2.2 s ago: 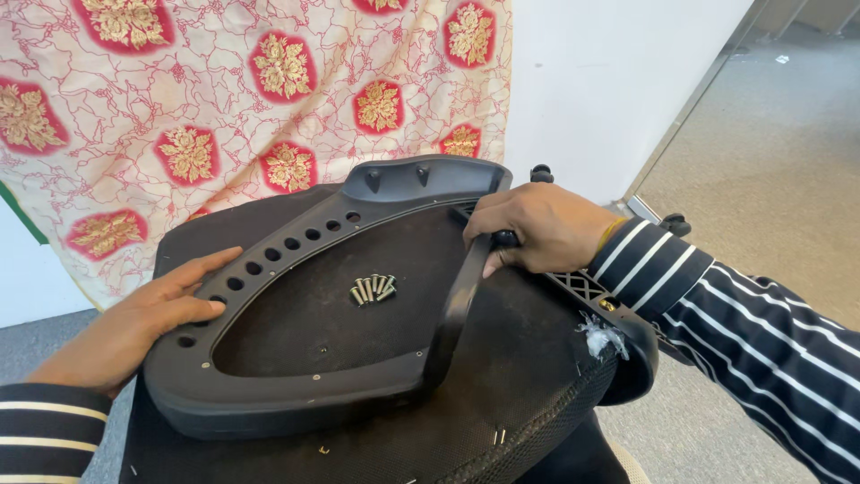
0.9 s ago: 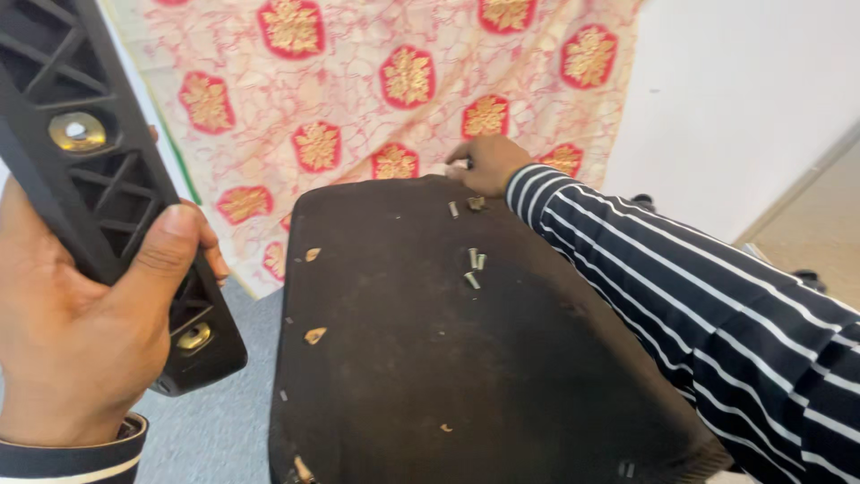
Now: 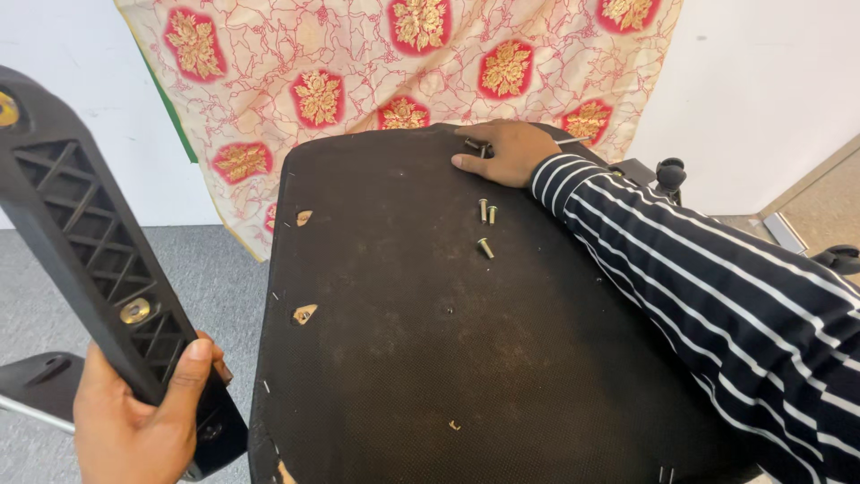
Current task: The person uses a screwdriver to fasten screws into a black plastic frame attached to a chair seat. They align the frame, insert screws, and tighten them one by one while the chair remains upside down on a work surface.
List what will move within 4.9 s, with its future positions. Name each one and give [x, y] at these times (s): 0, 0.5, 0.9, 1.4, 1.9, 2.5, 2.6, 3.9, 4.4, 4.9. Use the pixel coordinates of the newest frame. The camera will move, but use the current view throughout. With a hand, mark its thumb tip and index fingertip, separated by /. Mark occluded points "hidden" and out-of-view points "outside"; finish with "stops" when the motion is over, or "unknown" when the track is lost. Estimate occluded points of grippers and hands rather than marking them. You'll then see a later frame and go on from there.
black plastic armrest frame: [114, 282] [161, 264] [180, 263] [208, 278] [223, 286] [229, 282] [228, 283] [288, 303] [291, 291] [290, 301]
left hand: [198, 346]/[171, 330] [227, 332]/[200, 299] [232, 347]/[218, 309] [240, 357]/[223, 320] [243, 362]/[235, 315] [247, 361]/[239, 309] [247, 361]/[237, 309] [298, 291]/[294, 287] [302, 262]/[322, 266] [286, 328]/[292, 297]
right hand: [456, 163]/[461, 138] [474, 175]/[463, 165] [483, 170]/[468, 161] [481, 168]/[474, 161] [492, 126]/[491, 121] [457, 147]/[469, 146] [457, 158]/[472, 158] [451, 230]/[485, 231] [453, 225]/[484, 227] [449, 223]/[473, 222]

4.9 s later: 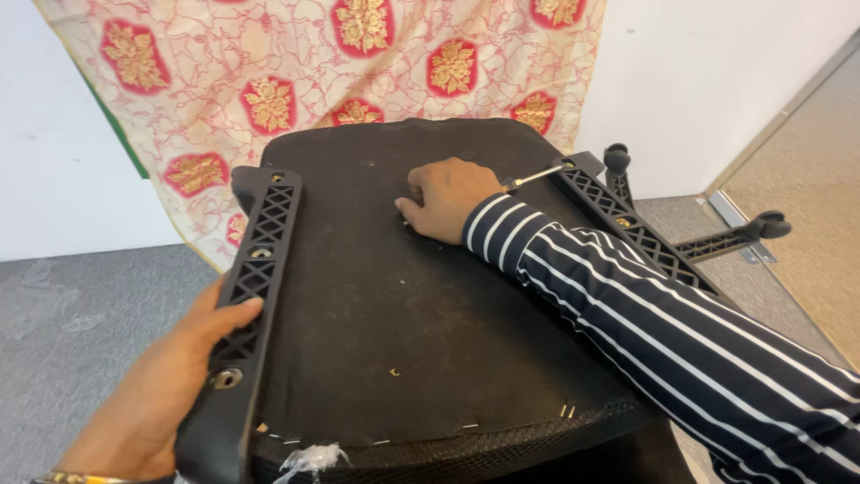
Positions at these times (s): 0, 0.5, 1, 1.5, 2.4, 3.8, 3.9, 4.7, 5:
black plastic armrest frame: [250, 289] [256, 291] [258, 299] [252, 308] [256, 301] [239, 310] [240, 310] [229, 313] [218, 307]
black-handled screwdriver: [513, 184] [513, 184] [513, 184] [513, 184] [513, 184] [433, 198] [462, 251] [493, 263] [493, 263]
left hand: [246, 312]/[254, 288] [266, 300]/[262, 271] [240, 322]/[254, 282] [234, 320]/[242, 290] [235, 337]/[251, 305] [224, 343]/[234, 300] [222, 345]/[234, 303] [212, 351]/[216, 312] [201, 355]/[207, 309]
right hand: [400, 207]/[424, 205] [402, 208]/[424, 205] [403, 208]/[424, 207] [404, 206]/[423, 205] [410, 199]/[423, 194] [413, 210]/[444, 208] [433, 266]/[460, 258] [508, 208]/[520, 208] [669, 133]/[665, 140]

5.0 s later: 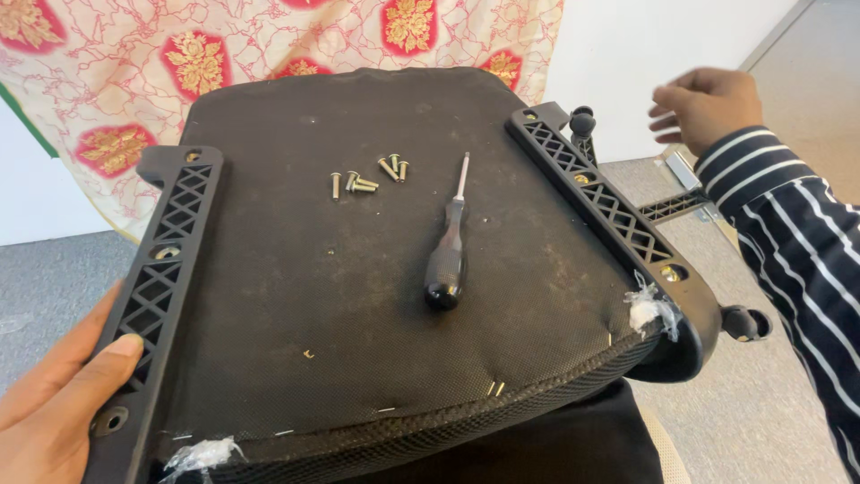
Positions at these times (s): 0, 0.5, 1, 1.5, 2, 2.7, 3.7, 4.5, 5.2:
black plastic armrest frame: [152, 293] [156, 294] [172, 286] [158, 287] [172, 295] [166, 298] [178, 269] [145, 311] [184, 317]
black-handled screwdriver: hidden hidden hidden [683, 66] [543, 228] [488, 243] stops
metal screw: [387, 168] [387, 168] [387, 168] [387, 168] [387, 168] [401, 172] [141, 384] [153, 332] [187, 300]
left hand: [131, 348]/[141, 295] [133, 348]/[142, 289] [144, 342]/[153, 289] [132, 348]/[143, 291] [148, 341]/[161, 298] [144, 345]/[158, 297] [129, 352]/[160, 313] [117, 336]/[153, 323] [159, 339]/[178, 312]
right hand: [658, 93]/[654, 101] [605, 240]/[610, 240] [590, 244]/[596, 240] [667, 93]/[669, 82] [515, 247]/[526, 234] [399, 174]/[388, 156] [108, 398]/[101, 376] [134, 345]/[141, 321] [148, 325]/[153, 301]

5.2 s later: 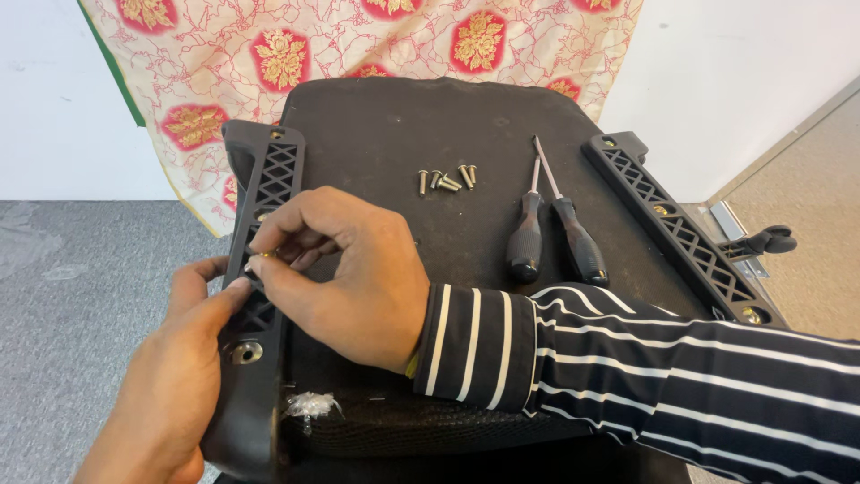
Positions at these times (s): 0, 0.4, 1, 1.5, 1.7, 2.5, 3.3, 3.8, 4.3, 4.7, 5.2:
black plastic armrest frame: [253, 276] [237, 276] [242, 249] [250, 241] [256, 232] [259, 223] [263, 213] stops
metal screw: [258, 259] [248, 253] [234, 206] [218, 253] [220, 307] [218, 325] [221, 326] [208, 328] hidden hidden hidden
left hand: [233, 291]/[244, 271] [220, 310]/[229, 280] [224, 278]/[243, 233] [219, 295]/[239, 251] [213, 293]/[238, 242] [198, 278]/[239, 252] [195, 277]/[236, 248] [198, 278]/[236, 247] [198, 278]/[235, 252] [197, 285]/[236, 257] [195, 287]/[234, 257]
right hand: [256, 264]/[261, 244] [246, 259]/[254, 248] [235, 211]/[242, 200] [219, 267]/[223, 243] [225, 302]/[226, 286] [230, 337]/[227, 322] [229, 334]/[227, 313] [213, 340]/[226, 312] [206, 347]/[239, 316] [208, 349]/[234, 314] [204, 351]/[223, 318]

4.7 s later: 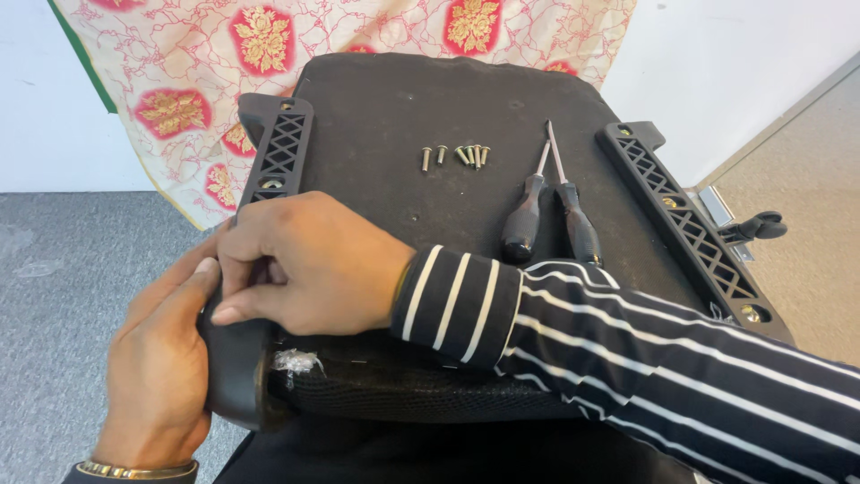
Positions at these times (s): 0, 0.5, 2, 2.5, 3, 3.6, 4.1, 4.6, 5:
black plastic armrest frame: [267, 198] [267, 198] [267, 207] [255, 223] [244, 236] [235, 258] [223, 270] [218, 274] [221, 277]
left hand: [201, 266]/[238, 239] [199, 267]/[237, 239] [246, 152]/[281, 174] [251, 160]/[279, 179] [239, 172]/[266, 188] [222, 177]/[251, 191] [205, 188]/[237, 205] [198, 199]/[232, 218] [198, 201]/[234, 227]
right hand: [216, 326]/[241, 293] [212, 328]/[230, 297] [245, 306]/[256, 291] [242, 329]/[259, 314] [251, 339]/[272, 332] [343, 166]/[354, 166] [370, 133]/[364, 122] [350, 156]/[345, 150] [360, 163]/[349, 156]

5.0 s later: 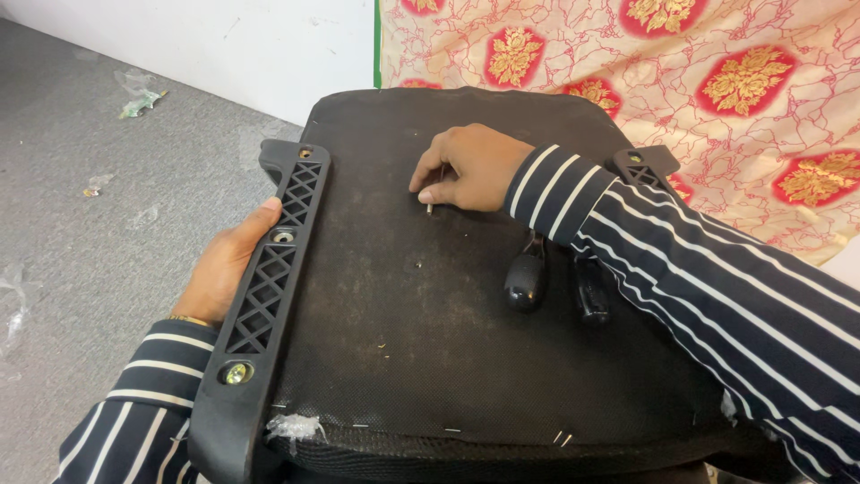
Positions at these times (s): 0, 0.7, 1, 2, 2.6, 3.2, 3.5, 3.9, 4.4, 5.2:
black plastic armrest frame: [270, 273] [267, 274] [268, 273] [297, 252] [306, 245] [310, 246] [313, 241] [314, 238] [312, 240] [305, 236]
metal screw: hidden hidden [442, 196] [322, 179] [315, 198] [317, 202] [317, 198] [326, 198] [328, 203] [322, 206]
left hand: [268, 205]/[298, 230] [265, 207]/[295, 227] [266, 205]/[296, 225] [299, 191]/[316, 201] [308, 177]/[326, 203] [313, 174]/[328, 207] [314, 172]/[329, 198] [319, 174]/[337, 186] [321, 190]/[338, 176] [313, 177]/[321, 202]
right hand: [421, 198]/[417, 186] [434, 195]/[421, 182] [441, 192]/[437, 183] [332, 179]/[334, 168] [314, 190]/[318, 186] [311, 201]/[312, 194] [311, 200]/[309, 191] [318, 201]/[314, 192] [315, 205]/[311, 195] [575, 185]/[568, 169]

